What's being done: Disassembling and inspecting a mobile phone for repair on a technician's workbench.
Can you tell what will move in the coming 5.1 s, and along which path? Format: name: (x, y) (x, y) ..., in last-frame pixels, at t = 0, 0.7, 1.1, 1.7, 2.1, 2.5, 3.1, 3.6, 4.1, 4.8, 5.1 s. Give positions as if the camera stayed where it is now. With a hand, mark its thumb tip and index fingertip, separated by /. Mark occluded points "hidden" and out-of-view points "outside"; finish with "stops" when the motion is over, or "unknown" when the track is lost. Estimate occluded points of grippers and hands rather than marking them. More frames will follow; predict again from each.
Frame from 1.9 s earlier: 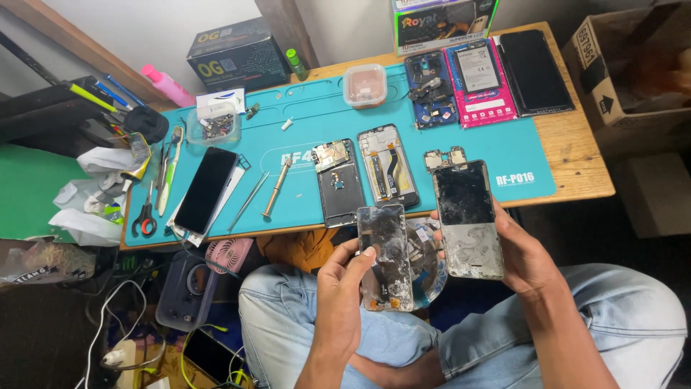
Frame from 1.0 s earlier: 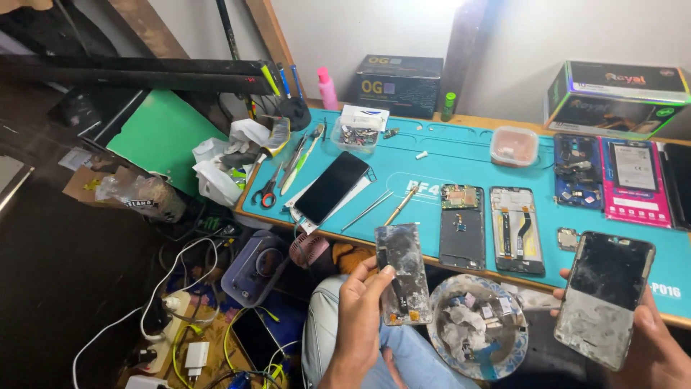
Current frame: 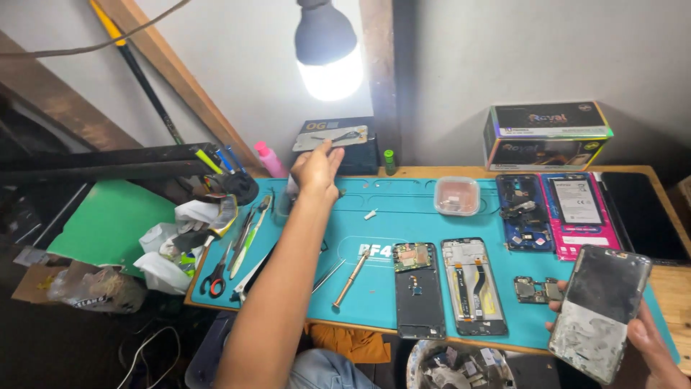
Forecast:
black and silver phone body: (599, 311) (602, 338) (574, 365) (560, 387) (487, 360) (489, 355) (523, 363) (544, 381) (548, 368) stops
small metal nippers: (244, 227) (244, 227) (244, 227) (244, 227) (244, 227) (222, 202) (279, 304) outside outside outside outside
left hand: (328, 141)/(321, 149) (426, 274)/(435, 264) (481, 377)/(483, 370) (308, 286)/(306, 277) (234, 255)/(239, 247) (245, 233)/(250, 235) (279, 281)/(284, 272) outside outside outside outside
right hand: (627, 310)/(592, 271) (659, 348)/(569, 297) (613, 386)/(555, 312) (589, 387)/(559, 324) (506, 338)/(486, 306) (519, 345)/(480, 310) (563, 357)/(507, 318) (588, 378)/(520, 338) (591, 371)/(520, 331) (588, 372)/(523, 332) (586, 370)/(519, 331)

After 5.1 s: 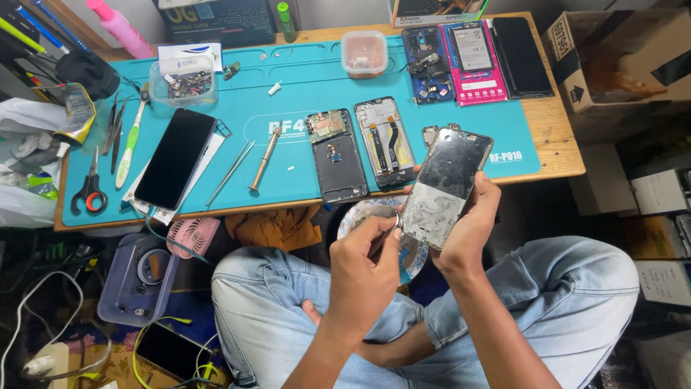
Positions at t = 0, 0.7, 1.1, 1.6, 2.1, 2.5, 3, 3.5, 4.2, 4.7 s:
black and silver phone body: (445, 188) (447, 190) (437, 189) (440, 185) (440, 185) (437, 186) (431, 187) (435, 198) (471, 191) (456, 191)
small metal nippers: (387, 231) (387, 235) (385, 224) (396, 231) (396, 231) (396, 233) (394, 235) (371, 222) (379, 254) (394, 228)
left hand: (395, 232)/(402, 231) (398, 238)/(396, 231) (392, 226)/(394, 213) (392, 238)/(397, 223) (393, 239)/(398, 221) (390, 238)/(398, 224) (387, 234)/(396, 223) (373, 215)/(384, 210) (385, 261)/(384, 256) (399, 230)/(402, 233)
right hand: (476, 176)/(425, 163) (481, 174)/(431, 160) (467, 169)/(421, 164) (472, 167)/(429, 153) (472, 165)/(427, 153) (468, 167)/(423, 154) (457, 166)/(421, 157) (459, 175)/(426, 162) (503, 166)/(457, 163) (492, 170)/(440, 156)

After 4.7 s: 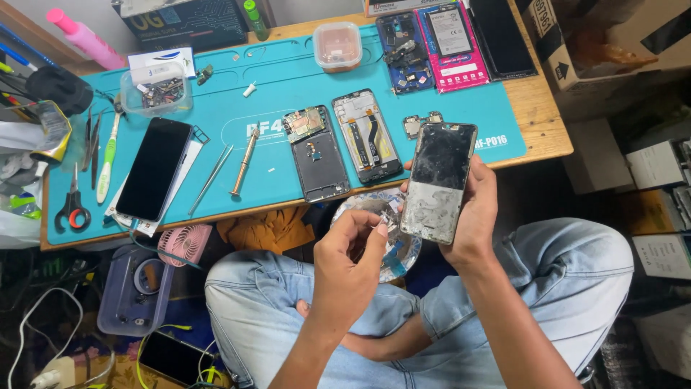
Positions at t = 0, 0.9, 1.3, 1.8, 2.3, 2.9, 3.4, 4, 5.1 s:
black and silver phone body: (438, 183) (412, 204) (413, 207) (418, 206) (416, 208) (421, 209) (416, 212) (403, 219) (443, 219)
small metal nippers: (376, 225) (374, 187) (377, 187) (381, 189) (377, 174) (370, 185) (370, 184) (374, 188) (349, 206)
left hand: (382, 226)/(386, 229) (379, 189)/(383, 174) (379, 189)/(385, 177) (385, 190)/(390, 179) (377, 194)/(386, 179) (385, 192)/(378, 182) (374, 190)/(375, 183) (374, 197)/(373, 202) (373, 208)/(374, 204)
right hand: (473, 158)/(420, 147) (444, 177)/(408, 170) (439, 185)/(415, 157) (436, 192)/(419, 154) (429, 183)/(414, 145) (438, 181)/(421, 159) (437, 188)/(424, 165) (413, 196)/(390, 166) (452, 176)/(420, 199)

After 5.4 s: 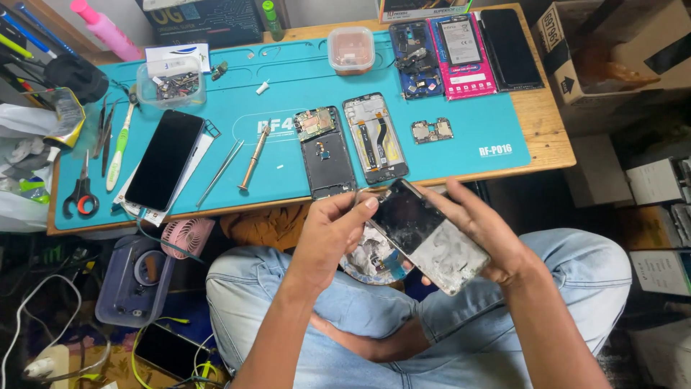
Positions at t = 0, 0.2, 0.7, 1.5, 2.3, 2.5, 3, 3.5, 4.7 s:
black and silver phone body: (428, 236) (424, 203) (469, 187) (463, 183) (458, 185) (454, 185) (451, 189) (438, 197) (438, 207)
small metal nippers: (363, 198) (347, 199) (395, 223) (404, 217) (408, 219) (403, 223) (397, 227) (400, 228) (393, 201)
left hand: (375, 203)/(381, 202) (362, 202)/(368, 202) (404, 225)/(407, 230) (404, 225)/(408, 221) (405, 230)/(411, 226) (402, 229)/(407, 227) (405, 226)/(405, 224) (396, 231)/(398, 234) (400, 208)/(401, 196)
right hand: (451, 180)/(407, 192) (509, 161)/(425, 167) (544, 188)/(465, 140) (521, 153)/(441, 133) (511, 152)/(433, 139) (509, 151)/(432, 139) (500, 152)/(427, 146) (475, 155)/(412, 160) (472, 155)/(415, 156)

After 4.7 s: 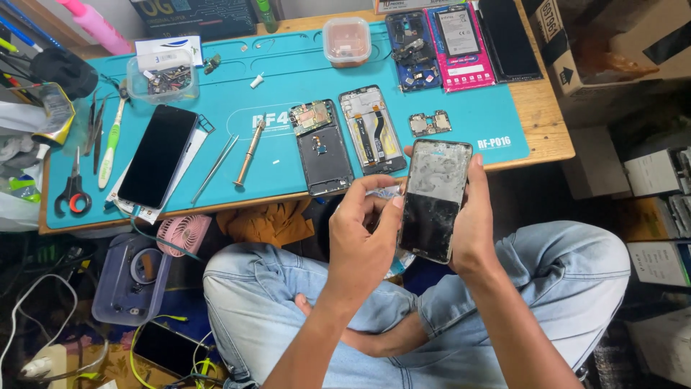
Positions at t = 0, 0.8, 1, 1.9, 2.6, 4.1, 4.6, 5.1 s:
black and silver phone body: (434, 200) (421, 207) (418, 210) (405, 219) (468, 194) (464, 136) (558, 96) (523, 105)
small metal nippers: (389, 194) (387, 188) (387, 188) (376, 186) (366, 220) (260, 156) stops
left hand: (396, 202)/(397, 190) (390, 193)/(396, 183) (386, 192)/(393, 185) (372, 194)/(374, 192) (365, 226)/(367, 218) (355, 227)/(375, 220) (435, 199)/(440, 190) (436, 129)/(430, 106)
right hand: (468, 146)/(410, 149) (446, 149)/(405, 146) (446, 164)/(423, 159) (425, 175)/(418, 184) (508, 147)/(448, 144) (511, 81)/(442, 88) (625, 94)/(578, 86) (530, 133)/(572, 116)

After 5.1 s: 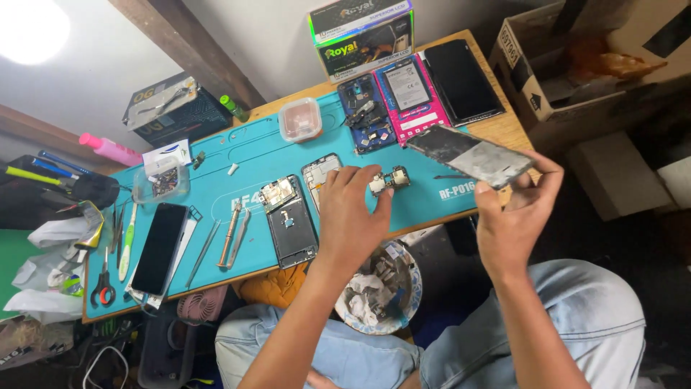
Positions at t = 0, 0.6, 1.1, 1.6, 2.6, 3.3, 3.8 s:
black and silver phone body: (471, 155) (456, 163) (449, 177) (450, 179) (449, 178) (439, 181) (365, 240)
small phone circuit board: (390, 180) (396, 182) (401, 184) (387, 178) (359, 98) (355, 103) (355, 103)
left hand: (388, 191)/(380, 168) (428, 164)/(424, 156) (415, 169)/(412, 165) (381, 190)/(371, 165) (354, 110)/(333, 106) (396, 177)/(406, 188) (339, 242)/(352, 238)
right hand: (483, 183)/(527, 158) (454, 206)/(512, 165) (434, 212)/(473, 160) (442, 216)/(477, 166) (441, 212)/(472, 163) (433, 222)/(467, 154) (405, 214)/(381, 202)

